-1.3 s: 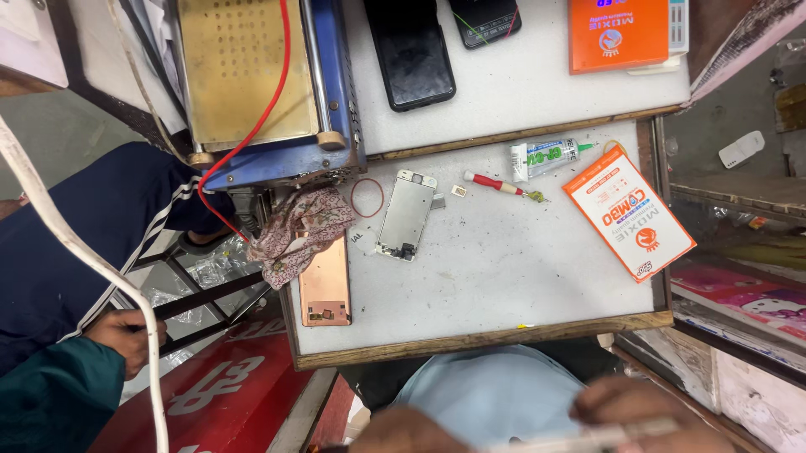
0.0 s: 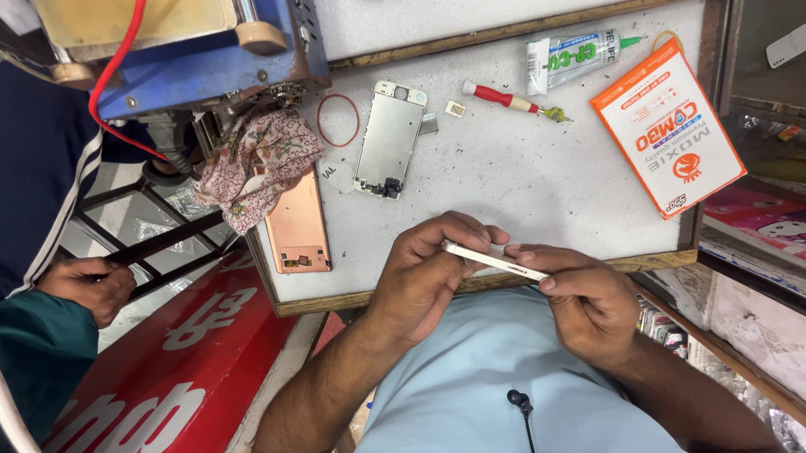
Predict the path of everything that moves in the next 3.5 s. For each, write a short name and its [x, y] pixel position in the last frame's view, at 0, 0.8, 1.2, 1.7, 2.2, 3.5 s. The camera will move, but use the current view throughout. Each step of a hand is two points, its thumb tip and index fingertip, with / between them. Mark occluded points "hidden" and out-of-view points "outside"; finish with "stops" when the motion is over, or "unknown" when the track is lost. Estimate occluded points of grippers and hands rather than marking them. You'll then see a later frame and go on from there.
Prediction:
opened gold phone body: [495, 260] [521, 245] [521, 245] [518, 246] [521, 258] [469, 193]
left hand: [464, 270]/[478, 250] [477, 247]/[482, 210] [480, 247]/[482, 202] [475, 248]/[476, 205] [479, 264]/[479, 216] [441, 174]/[437, 160]
right hand: [547, 279]/[549, 280] [548, 257]/[558, 224] [565, 242]/[559, 220] [560, 243]/[548, 221] [563, 252]/[552, 229] [481, 195]/[498, 168]

